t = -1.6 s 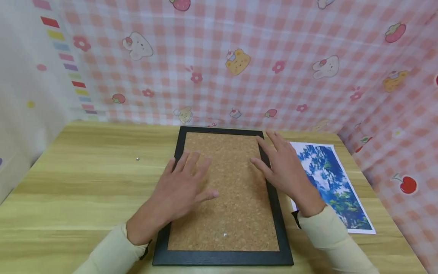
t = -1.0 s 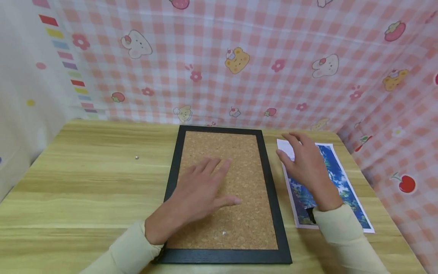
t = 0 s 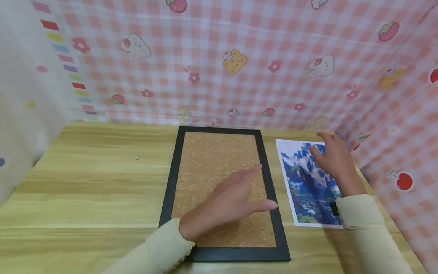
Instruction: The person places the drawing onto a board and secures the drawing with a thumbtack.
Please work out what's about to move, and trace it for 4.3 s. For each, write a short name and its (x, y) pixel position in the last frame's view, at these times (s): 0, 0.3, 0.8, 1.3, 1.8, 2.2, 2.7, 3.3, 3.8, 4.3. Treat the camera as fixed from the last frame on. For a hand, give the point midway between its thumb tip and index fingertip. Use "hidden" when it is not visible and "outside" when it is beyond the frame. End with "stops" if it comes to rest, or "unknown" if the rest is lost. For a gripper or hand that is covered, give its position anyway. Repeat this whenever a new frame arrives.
left hand: (264, 179) (274, 181) (289, 180) (305, 192) (307, 197) (303, 197) (300, 195) (298, 192) (298, 189) (291, 187)
right hand: (308, 140) (312, 141) (322, 137) (323, 138) (323, 141) (319, 146) (317, 148) (312, 144) (313, 146) (313, 150)

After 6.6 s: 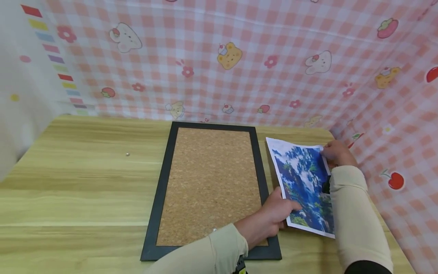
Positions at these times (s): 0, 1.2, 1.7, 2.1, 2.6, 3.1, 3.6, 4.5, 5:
blue landscape drawing: (305, 183) (305, 176) (302, 171) (296, 169) (288, 167) (277, 161) (259, 157) (237, 155) (228, 156)
left hand: (292, 194) (277, 191) (272, 187) (265, 183) (254, 181) (239, 179) (217, 175) (196, 179) (187, 184)

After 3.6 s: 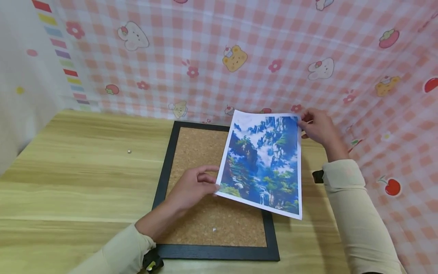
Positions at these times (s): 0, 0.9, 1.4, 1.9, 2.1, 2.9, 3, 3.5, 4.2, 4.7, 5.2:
blue landscape drawing: (262, 158) (240, 155) (231, 157) (223, 156) (219, 158) (216, 164) (216, 165) (216, 170) (216, 175) (215, 176) (214, 179)
left hand: (219, 176) (198, 179) (189, 183) (179, 188) (175, 190) (173, 196) (173, 197) (174, 201) (175, 204) stops
right hand: (294, 121) (273, 115) (264, 115) (258, 114) (254, 115) (251, 120) (250, 122) (249, 126) (246, 132) (244, 134) (243, 137)

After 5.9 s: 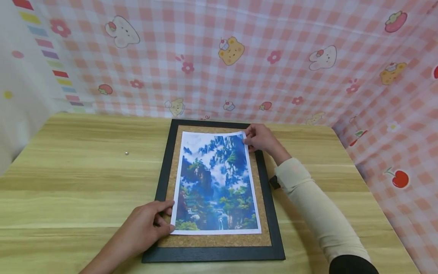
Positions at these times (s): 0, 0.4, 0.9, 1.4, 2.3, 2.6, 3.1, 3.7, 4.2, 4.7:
left hand: (177, 212) (177, 214) (174, 213) (169, 191) (141, 161) (139, 159) (137, 152) (128, 142) (126, 148) (130, 150)

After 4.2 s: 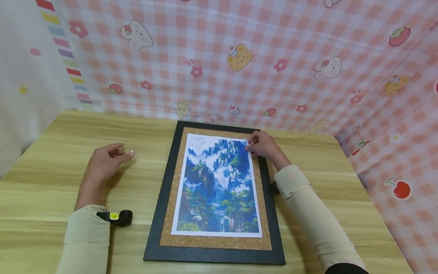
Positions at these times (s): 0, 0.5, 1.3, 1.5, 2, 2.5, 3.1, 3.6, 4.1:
small metal thumbtack: (132, 151) hidden hidden hidden (136, 149) (132, 137) (141, 127) (158, 123) (173, 124)
left hand: (133, 147) (136, 149) (136, 151) (136, 149) (137, 146) (135, 137) (144, 125) (161, 123) (175, 124)

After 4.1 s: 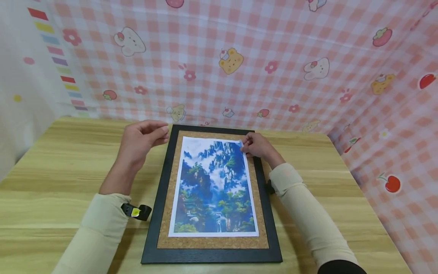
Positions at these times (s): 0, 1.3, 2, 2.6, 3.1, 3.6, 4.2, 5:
small metal thumbtack: (168, 126) (191, 129) (198, 128) (205, 126) (210, 128) (212, 131) (213, 136) (214, 139)
left hand: (170, 127) (191, 130) (198, 129) (205, 126) (210, 128) (212, 131) (213, 136) (214, 138)

